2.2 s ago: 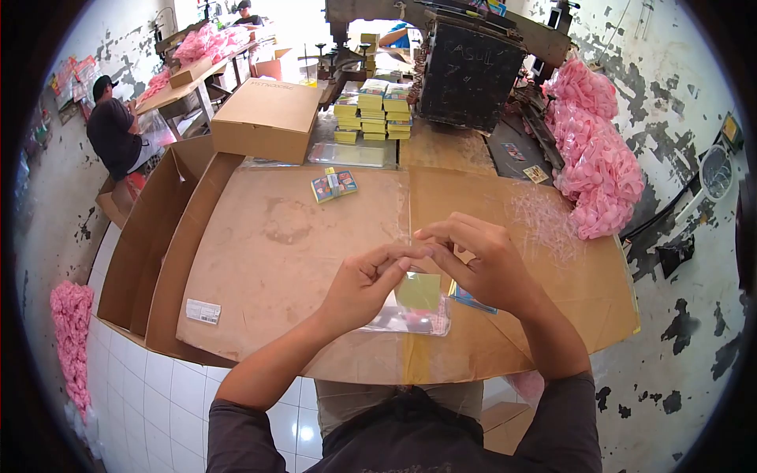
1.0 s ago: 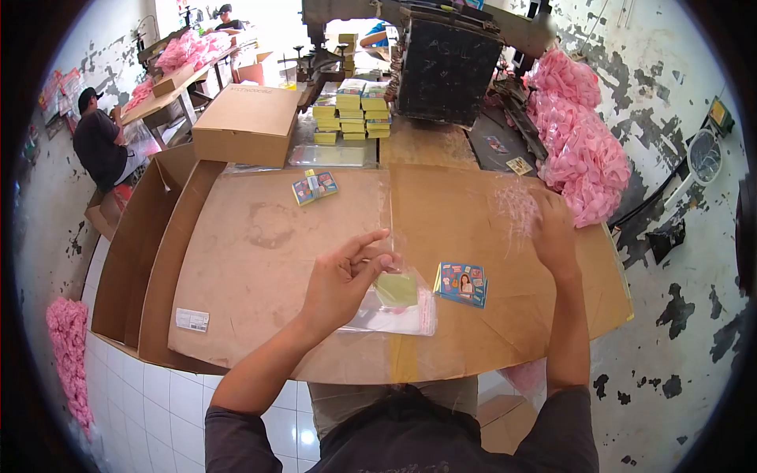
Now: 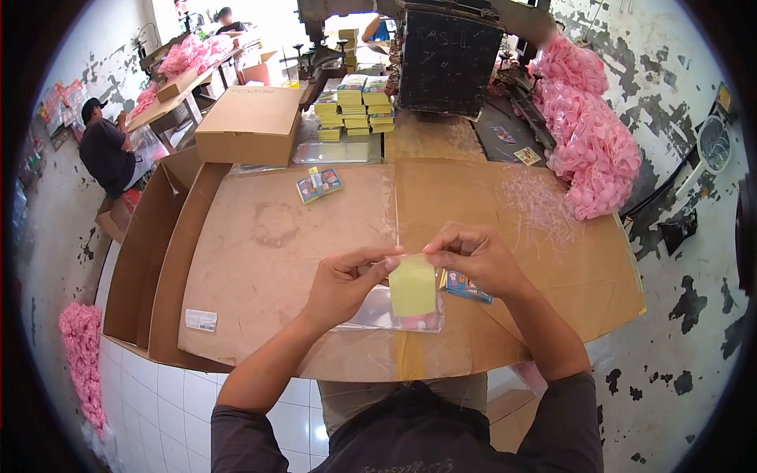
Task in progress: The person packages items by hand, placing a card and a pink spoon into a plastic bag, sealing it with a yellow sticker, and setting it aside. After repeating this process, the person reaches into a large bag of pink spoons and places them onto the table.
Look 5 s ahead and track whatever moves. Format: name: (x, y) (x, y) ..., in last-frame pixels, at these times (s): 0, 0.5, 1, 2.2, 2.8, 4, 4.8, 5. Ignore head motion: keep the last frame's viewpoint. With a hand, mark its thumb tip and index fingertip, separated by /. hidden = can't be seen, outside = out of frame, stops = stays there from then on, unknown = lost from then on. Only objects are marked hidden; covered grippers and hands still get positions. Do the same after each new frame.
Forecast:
large clear bag of pink spoons: (571, 65) (571, 65) (571, 65) (571, 65) (570, 64) (336, 222) (315, 230) (305, 241)
left hand: (388, 267)/(398, 255) (392, 266)/(399, 259) (385, 261)/(394, 249) (261, 313)/(255, 290) (261, 308)/(257, 291) (254, 311)/(215, 269) (383, 232)/(390, 193) (377, 234)/(368, 212)
right hand: (433, 257)/(426, 252) (432, 267)/(428, 261) (427, 274)/(415, 256) (597, 195)/(601, 183) (561, 64)/(568, 34) (281, 246)/(268, 215) (412, 202)/(409, 195) (393, 194)/(392, 188)

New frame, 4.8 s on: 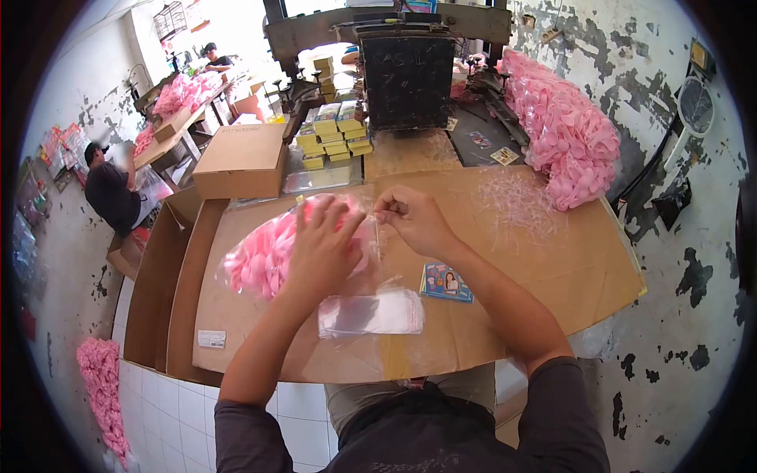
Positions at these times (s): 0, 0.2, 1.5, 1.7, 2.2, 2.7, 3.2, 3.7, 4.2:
large clear bag of pink spoons: (296, 251) (286, 261) (285, 260) (285, 260) (283, 259) (294, 256) (298, 259) (308, 267) (302, 259)
left hand: (355, 247)/(356, 212) (346, 249)/(337, 232) (358, 260)/(354, 253) (358, 261)/(353, 253) (356, 258)/(357, 249) (348, 277)/(352, 269) (358, 278)/(355, 266) (344, 268)/(328, 241) (300, 240)/(271, 194)
right hand: (379, 218)/(376, 212) (355, 214)/(354, 209) (371, 255)/(365, 240) (382, 237)/(384, 226) (361, 237)/(363, 248) (371, 209)/(369, 211) (394, 209)/(392, 201) (394, 282)/(379, 256) (390, 242)/(383, 219)

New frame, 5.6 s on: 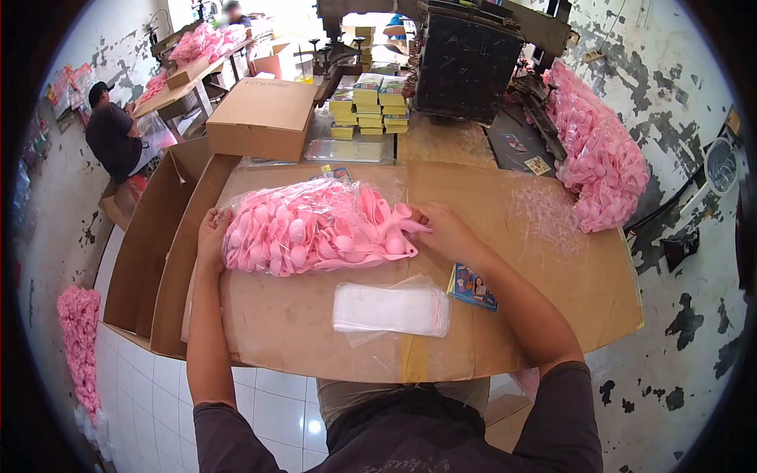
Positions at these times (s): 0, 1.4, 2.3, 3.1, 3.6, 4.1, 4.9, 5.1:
small bunch of pink spoons: (408, 222) (441, 158) (441, 158) (441, 158) (441, 158) hidden hidden hidden
small bunch of pink spoons: hidden (408, 229) (437, 185) (434, 172) hidden hidden hidden hidden
small bunch of pink spoons: hidden (427, 257) (427, 257) (429, 246) (461, 170) hidden hidden hidden
right hand: (410, 236)/(401, 213) (440, 221)/(442, 215) (452, 185)/(453, 177) (427, 242)/(443, 240) (395, 200)/(401, 200) (442, 151)/(442, 165) (447, 179)/(444, 174) (440, 176)/(441, 164)

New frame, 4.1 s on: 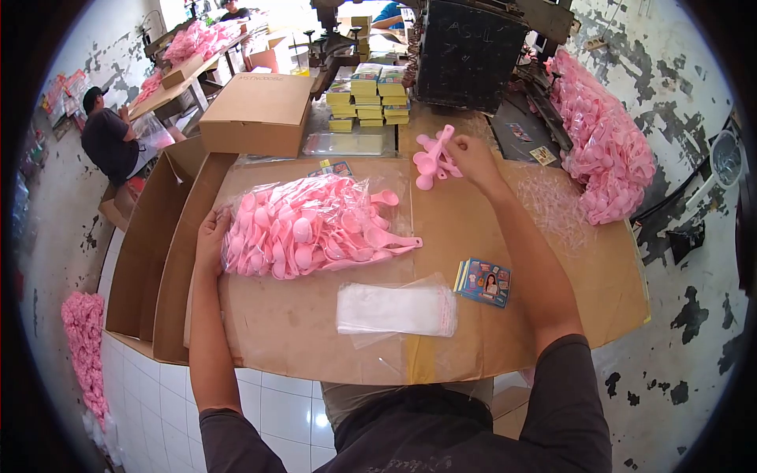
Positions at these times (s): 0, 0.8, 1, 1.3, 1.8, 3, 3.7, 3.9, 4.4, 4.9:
small bunch of pink spoons: (393, 240) (393, 240) (393, 240) (393, 240) (393, 240) (414, 230) hidden hidden hidden hidden
small bunch of pink spoons: hidden hidden hidden hidden hidden hidden (387, 210) (399, 202) (443, 155) hidden
right hand: (446, 142)/(446, 156) (452, 171)/(449, 166) (444, 169)/(445, 156) (389, 220)/(393, 208) (416, 179)/(415, 165) (427, 238)/(419, 231) (384, 226)/(381, 216) (403, 219)/(401, 220) (454, 161)/(451, 145) (395, 211)/(395, 202)

